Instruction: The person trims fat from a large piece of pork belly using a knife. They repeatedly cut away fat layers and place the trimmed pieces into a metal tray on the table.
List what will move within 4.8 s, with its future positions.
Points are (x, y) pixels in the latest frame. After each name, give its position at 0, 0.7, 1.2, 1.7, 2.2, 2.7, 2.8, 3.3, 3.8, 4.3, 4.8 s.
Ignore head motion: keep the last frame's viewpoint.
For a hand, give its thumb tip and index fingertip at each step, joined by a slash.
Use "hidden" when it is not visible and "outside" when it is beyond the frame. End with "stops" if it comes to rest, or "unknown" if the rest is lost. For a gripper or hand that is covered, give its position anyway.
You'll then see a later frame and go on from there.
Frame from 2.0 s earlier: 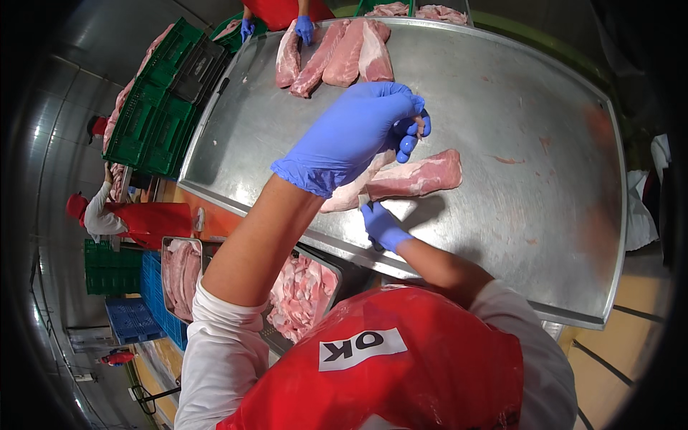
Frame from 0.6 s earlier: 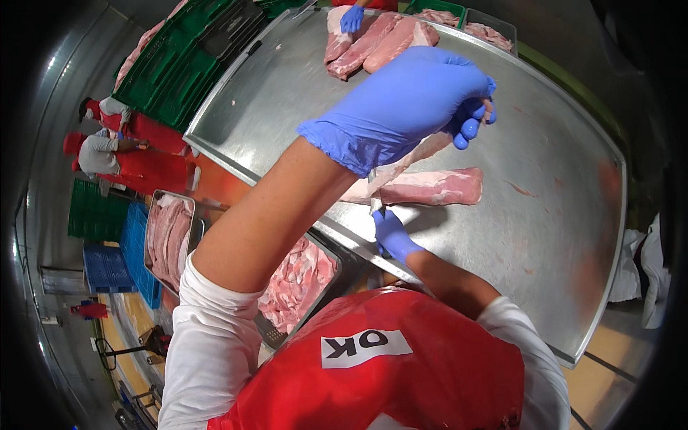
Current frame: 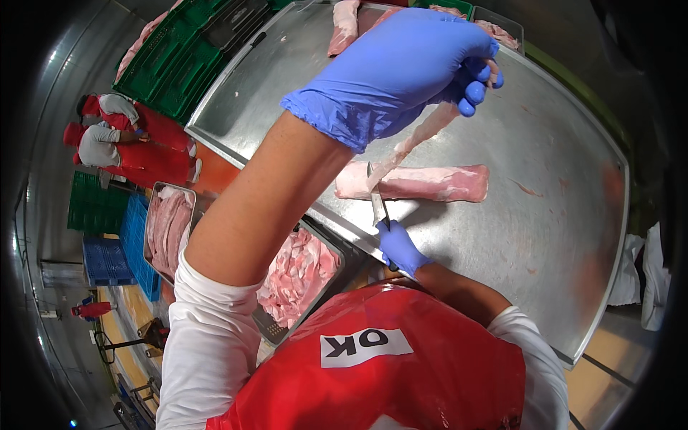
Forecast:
knife with black handle: (378, 206) (372, 208) (378, 207) (458, 225) (413, 217) (374, 218) (375, 218) (355, 203) (347, 186) (359, 219) (344, 206)
long strip of pork fat: (419, 135) (413, 127) (334, 113) (316, 171) (320, 179) (333, 203) (338, 201) (335, 199) (339, 198) (326, 209) (312, 211)
left hand: (485, 45)/(493, 64) (470, 15)/(480, 30) (254, 23)/(275, 19) (300, 157)/(291, 165) (350, 204)/(338, 205) (346, 194)/(337, 204) (349, 188)/(340, 197) (355, 179)/(346, 178) (351, 185)/(343, 192) (327, 198)/(321, 209) (307, 204)/(307, 214)
right hand: (377, 219)/(378, 229) (372, 223)/(372, 229) (386, 228)/(385, 235) (459, 241)/(456, 251) (422, 238)/(422, 247) (385, 238)/(386, 244) (384, 239)/(386, 247) (358, 212)/(362, 222) (352, 209)/(356, 218) (370, 240)/(373, 247) (353, 224)/(360, 231)

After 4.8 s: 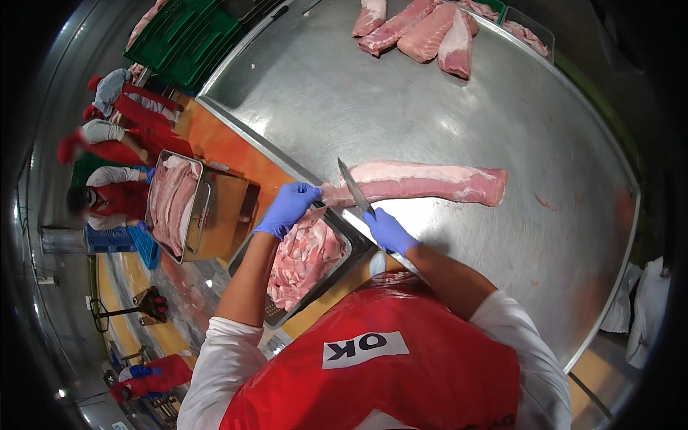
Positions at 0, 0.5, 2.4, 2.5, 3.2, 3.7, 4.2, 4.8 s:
knife with black handle: (358, 195) (344, 177) (505, 261) (507, 273) (508, 307) (507, 315) (509, 252) (487, 219)
long slab of pork: (420, 182) (420, 182) (420, 182) (420, 182) (417, 171) (417, 173) (422, 204) (419, 210)
long strip of pork fat: (326, 198) (324, 191) (279, 228) (292, 224) hidden hidden hidden hidden
left hand: (321, 191)/(320, 201) (316, 184)/(319, 192) (284, 232)/(278, 231) (291, 233)/(281, 235) (412, 178)/(410, 158) (430, 187)/(438, 161) (448, 219)/(456, 187) (445, 221)/(445, 200)
right hand: (365, 214)/(371, 221) (348, 200)/(351, 208) (501, 275)/(495, 285) (497, 281)/(491, 291) (488, 319)/(481, 322) (492, 322)/(484, 324) (498, 275)/(495, 277) (490, 240)/(491, 248)

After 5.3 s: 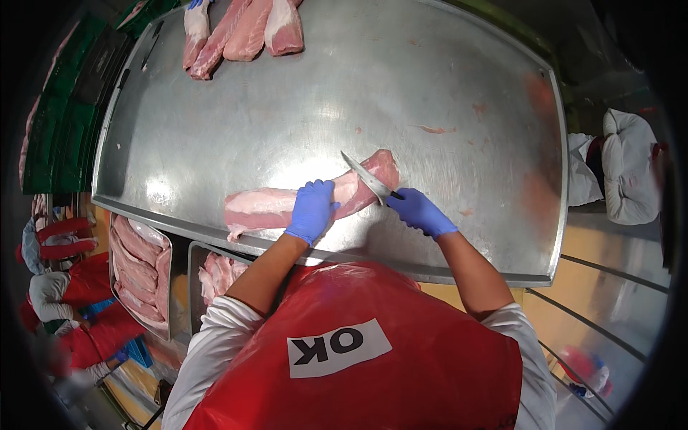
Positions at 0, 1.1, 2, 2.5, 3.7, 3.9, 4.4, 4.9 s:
knife with black handle: (371, 181) (369, 200) (401, 207) (375, 204) (355, 177) (360, 185) (362, 194) (354, 199)
left hand: (337, 205)/(330, 190) (302, 206)/(293, 186) (354, 195)/(333, 181) (338, 177)/(332, 186) (338, 170)/(334, 183) (338, 165)/(334, 177) (343, 162)/(335, 174) (333, 157)/(326, 167)
right hand: (389, 199)/(395, 210) (382, 221)/(388, 226) (408, 235)/(408, 244) (389, 231)/(389, 236) (367, 197)/(372, 210) (371, 200)/(375, 213) (369, 209)/(372, 214) (362, 216)/(367, 218)

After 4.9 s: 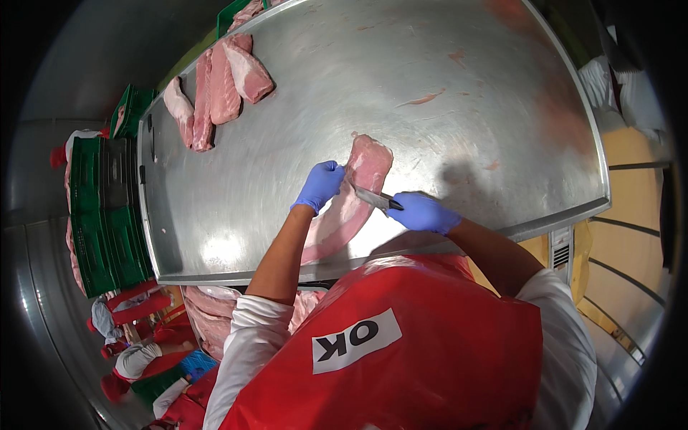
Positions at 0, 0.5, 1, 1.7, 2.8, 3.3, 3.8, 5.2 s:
knife with black handle: (375, 199) (389, 178) (372, 196) (377, 201) (368, 214) (365, 224) (347, 213) (349, 236)
left hand: (341, 170)/(338, 181) (333, 183)/(321, 198) (345, 196)/(343, 207) (341, 179)/(341, 188) (323, 169)/(323, 179) (305, 167)/(312, 175) (304, 171)/(313, 178) (250, 195)/(258, 202)
right hand: (387, 212)/(396, 211) (410, 199)/(415, 198) (395, 206)/(403, 206) (386, 209)/(397, 210) (381, 223)/(391, 220) (380, 234)/(389, 237) (351, 218)/(362, 216) (357, 253)/(369, 250)

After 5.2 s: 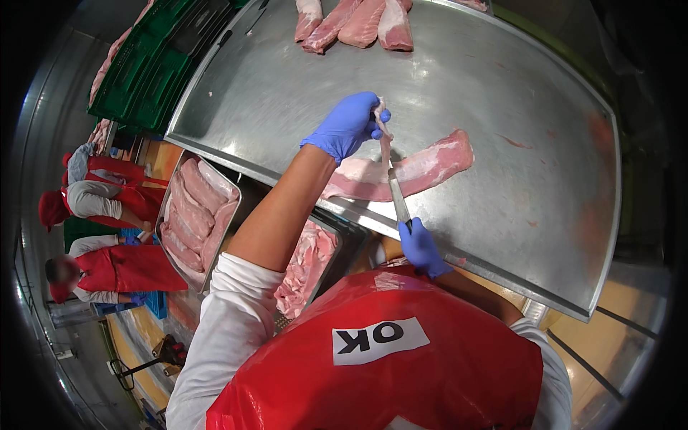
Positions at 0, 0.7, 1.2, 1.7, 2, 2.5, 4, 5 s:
knife with black handle: (399, 201) (391, 184) (386, 190) (404, 218) (415, 201) (385, 197) (363, 180) (342, 169)
left hand: (378, 98)/(383, 107) (363, 90)/(367, 96) (348, 89)/(352, 97) (291, 115)/(290, 124) (350, 172)/(343, 157) (359, 169)/(351, 173) (340, 146)/(336, 151) (318, 141)/(316, 150)
right hand: (398, 219)/(405, 224) (390, 198)/(398, 200) (386, 206)/(393, 212) (411, 242)/(417, 246) (421, 228)/(425, 233) (391, 217)/(395, 224) (371, 198)/(377, 201) (354, 189)/(362, 191)

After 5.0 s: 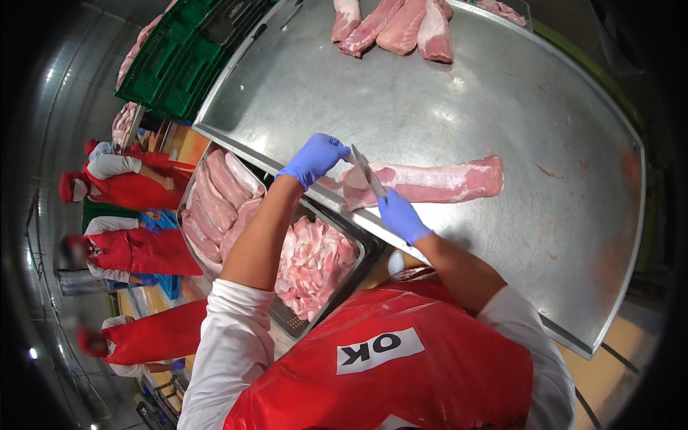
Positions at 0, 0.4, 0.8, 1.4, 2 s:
knife with black handle: (372, 180) (364, 161) (368, 183) (352, 168) (347, 164)
left hand: (350, 151)/(348, 160) (348, 149)/(344, 158) (343, 150)/(341, 159) (327, 145)/(325, 156) (305, 152)/(307, 161)
right hand: (382, 201)/(390, 204) (370, 184)/(378, 186) (374, 200)/(380, 203) (357, 188)/(361, 197) (351, 187)/(357, 191)

